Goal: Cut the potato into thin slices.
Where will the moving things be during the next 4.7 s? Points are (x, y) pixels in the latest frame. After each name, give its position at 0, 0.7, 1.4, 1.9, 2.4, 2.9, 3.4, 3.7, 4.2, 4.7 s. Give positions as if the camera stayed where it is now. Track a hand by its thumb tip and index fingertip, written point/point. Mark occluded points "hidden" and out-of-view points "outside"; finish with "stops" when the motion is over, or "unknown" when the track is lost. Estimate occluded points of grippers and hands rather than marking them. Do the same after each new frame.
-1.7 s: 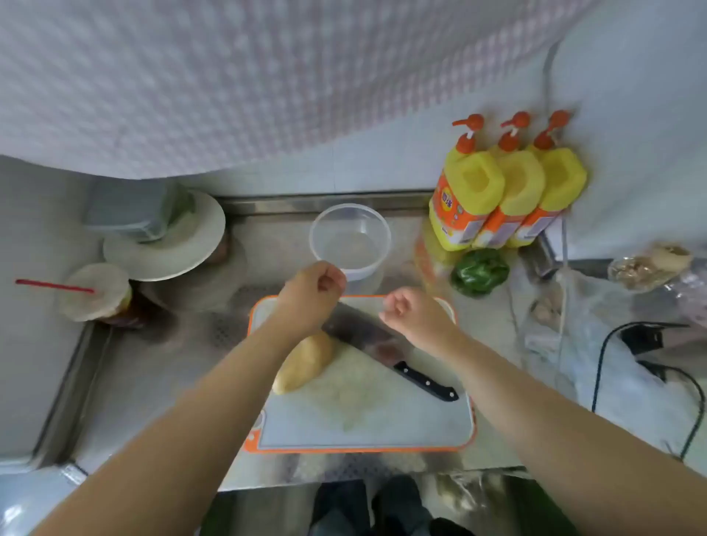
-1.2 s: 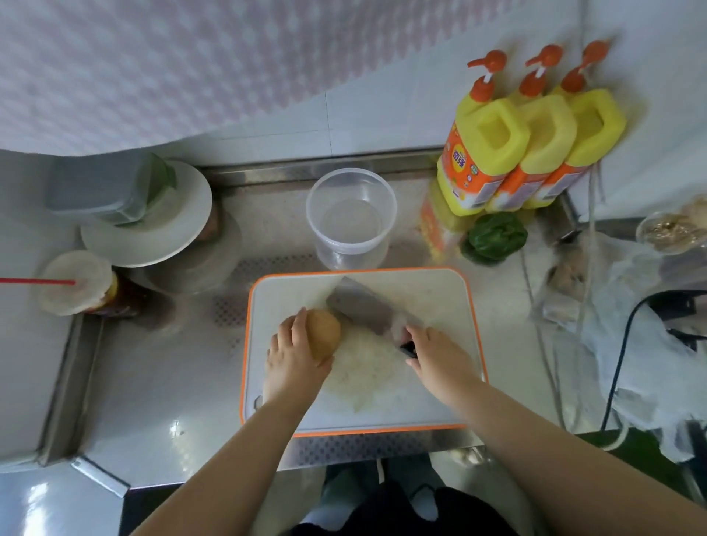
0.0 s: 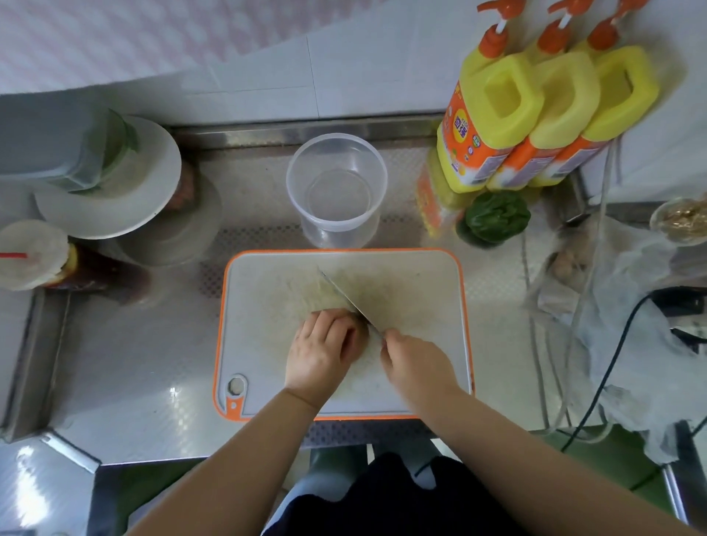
right hand: (381, 348)/(388, 349) (387, 358)/(385, 343) (394, 358)/(389, 355) (383, 347)/(379, 341) (384, 339)/(384, 340) (386, 361)/(382, 354) (384, 360)/(383, 354) (383, 358)/(381, 351) (381, 354)/(379, 348) (378, 343)/(377, 339)

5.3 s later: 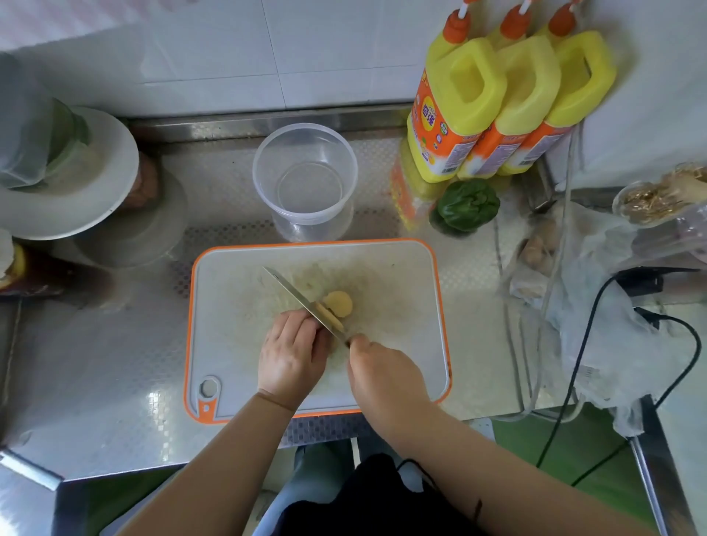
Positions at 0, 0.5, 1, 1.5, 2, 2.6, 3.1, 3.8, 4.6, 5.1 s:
black-handled cleaver: (315, 313) (318, 312) (309, 305) (313, 305) (317, 305) (325, 302) (326, 310) stops
small potato slices: (338, 304) (338, 304) (338, 304) (338, 304) (338, 304) (338, 304) (338, 304) (336, 299) (338, 294) (369, 286)
left hand: (321, 317)/(319, 323) (321, 320)/(319, 319) (324, 317)/(319, 318) (326, 319)/(320, 317) (324, 318)/(322, 317) (323, 316)/(321, 319) (323, 321)/(317, 319) (317, 322)/(322, 307) stops
right hand: (357, 395)/(357, 373) (367, 353)/(360, 346) (357, 346)/(351, 341) (355, 344)/(351, 337) (353, 341)/(350, 334) (354, 336)/(356, 339) (348, 340)/(350, 320) (331, 308)/(345, 309) (332, 287)/(347, 296) (330, 359)/(352, 329)

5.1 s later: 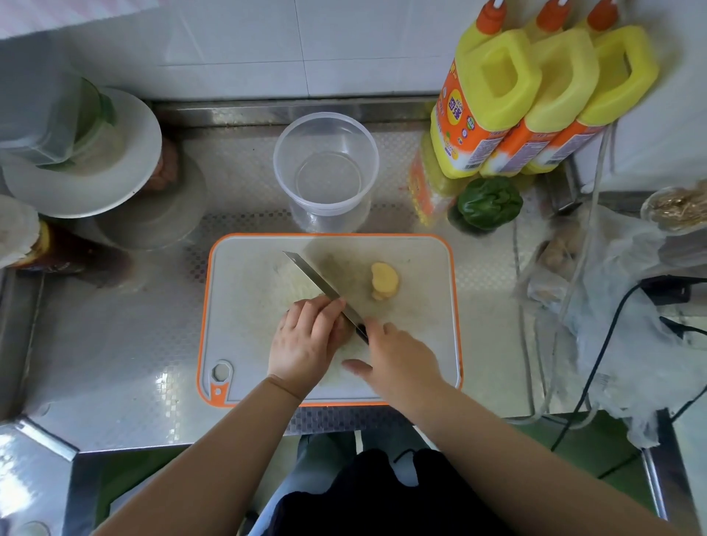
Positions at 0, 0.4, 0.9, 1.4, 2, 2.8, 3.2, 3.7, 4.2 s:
black-handled cleaver: (339, 302) (339, 301) (335, 314) (334, 312) (345, 318) (344, 318) (337, 317) (329, 299) (342, 297)
left hand: (338, 312)/(334, 299) (338, 312)/(333, 312) stops
right hand: (343, 351)/(365, 323) (366, 329)/(372, 322) (366, 347)/(365, 339) (367, 350)/(368, 342) (380, 354)/(382, 354) (373, 345)/(378, 345) (375, 359)/(375, 360) (366, 336)/(367, 336) (367, 333)/(370, 333)

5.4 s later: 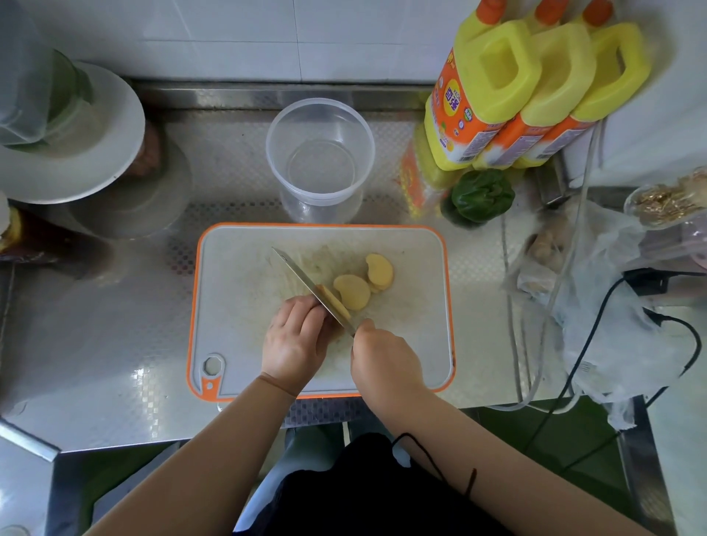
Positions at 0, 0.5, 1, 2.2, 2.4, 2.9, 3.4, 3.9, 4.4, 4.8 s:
black-handled cleaver: (324, 300) (323, 295) (335, 294) (343, 311) (340, 304) (324, 304) (325, 310) (322, 304) (322, 299) (327, 297)
oval potato slice: (335, 303) (335, 303) hidden (354, 292) stops
left hand: (331, 308)/(325, 306) (327, 305)/(324, 304) (329, 309)/(321, 308) (325, 312)/(336, 297) (330, 312)/(329, 297) (328, 312)/(323, 307) stops
right hand: (362, 339)/(361, 335) (360, 333)/(358, 327) (362, 328)/(363, 330) (362, 301)/(379, 316) (356, 340)/(369, 332) (354, 357)/(363, 359) (355, 367)/(362, 364) (358, 342)/(357, 339) (359, 336)/(358, 334) (358, 333)/(358, 327)

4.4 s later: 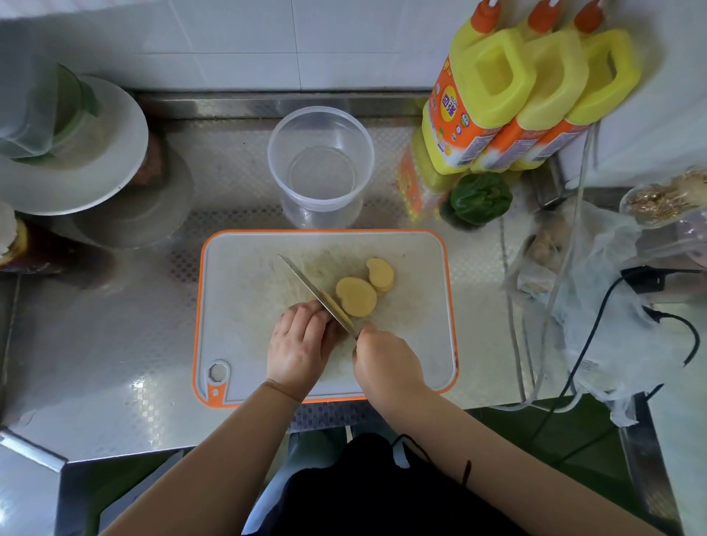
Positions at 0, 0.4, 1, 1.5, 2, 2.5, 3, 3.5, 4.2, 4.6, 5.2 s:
black-handled cleaver: (326, 303) (331, 301) (339, 307) (345, 317) (342, 312) (328, 307) (326, 315) (323, 311) (345, 307) (342, 315) (349, 325)
round potato slice: (337, 311) (342, 310) (349, 309) (356, 308) (360, 298) stops
large potato slice: hidden hidden hidden hidden hidden hidden (336, 313) (336, 313) hidden hidden (351, 305)
left hand: (335, 315)/(328, 312) (331, 314)/(328, 314) (327, 316)/(335, 303) (330, 315)/(338, 304) (330, 313)/(335, 302) (329, 314)/(326, 311) (329, 316)/(325, 316) (333, 317)/(324, 315) (329, 315)/(326, 315) (330, 317)/(338, 304) (330, 316)/(339, 301)
right hand: (364, 339)/(363, 337) (362, 336)/(362, 330) (345, 348)/(366, 344) (345, 312)/(357, 301) (348, 357)/(368, 345) (354, 341)/(361, 345) (358, 358)/(361, 359) (359, 352)/(358, 347) (366, 343)/(370, 344) (347, 344)/(363, 348) (351, 298)/(364, 307)

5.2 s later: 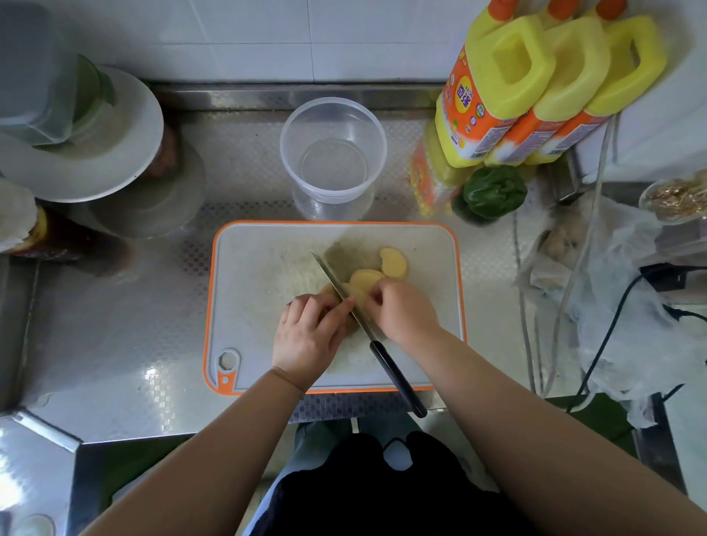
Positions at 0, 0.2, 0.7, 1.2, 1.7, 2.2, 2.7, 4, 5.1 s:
black-handled cleaver: (358, 317) (357, 317) (350, 304) (340, 302) (331, 302) (332, 299) (336, 298) (352, 314) (343, 303)
large potato slice: (360, 297) (368, 290) (372, 289) (372, 289) (372, 289) (372, 289) (372, 289) (372, 289) hidden
left hand: (339, 308)/(349, 293) (339, 308)/(348, 293) (340, 306)/(337, 292) (337, 308)/(333, 303) (337, 308)/(332, 305) (338, 310)/(332, 304) (339, 308)/(335, 302) (336, 307)/(343, 293) (337, 307)/(333, 294)
right hand: (360, 291)/(374, 300) (382, 279)/(388, 280) (354, 345)/(373, 333) (369, 368)/(372, 360) (366, 353)/(365, 350) (367, 343)/(364, 338) (372, 345)/(369, 341) (374, 312)/(377, 313) (359, 341)/(372, 341)

